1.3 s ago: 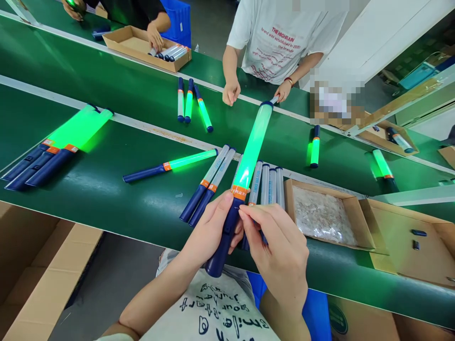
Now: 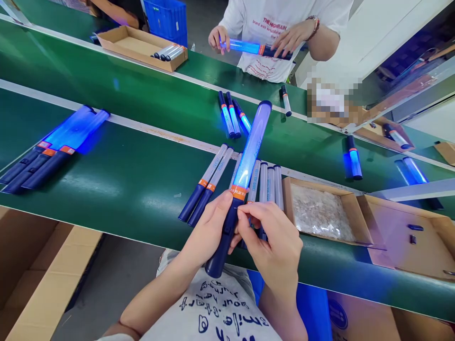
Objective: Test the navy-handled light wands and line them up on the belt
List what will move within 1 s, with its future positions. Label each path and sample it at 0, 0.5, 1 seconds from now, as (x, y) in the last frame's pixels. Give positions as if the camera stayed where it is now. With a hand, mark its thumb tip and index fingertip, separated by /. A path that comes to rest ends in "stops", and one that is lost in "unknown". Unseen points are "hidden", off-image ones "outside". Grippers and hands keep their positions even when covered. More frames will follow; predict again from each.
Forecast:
right hand: (241, 214)/(238, 214) (248, 213)/(243, 206) (242, 216)/(238, 212)

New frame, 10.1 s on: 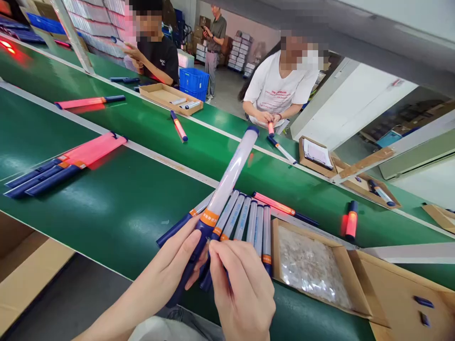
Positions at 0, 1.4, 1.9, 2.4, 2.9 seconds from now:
navy-handled light wand: (211, 214) (224, 229) stops
left hand: (204, 227)/(210, 219) (217, 239)/(218, 263) (220, 237)/(220, 254) (223, 238)/(226, 248) (221, 237)/(225, 236)
right hand: (216, 253)/(212, 250) (220, 262)/(217, 251) (223, 259)/(219, 255) stops

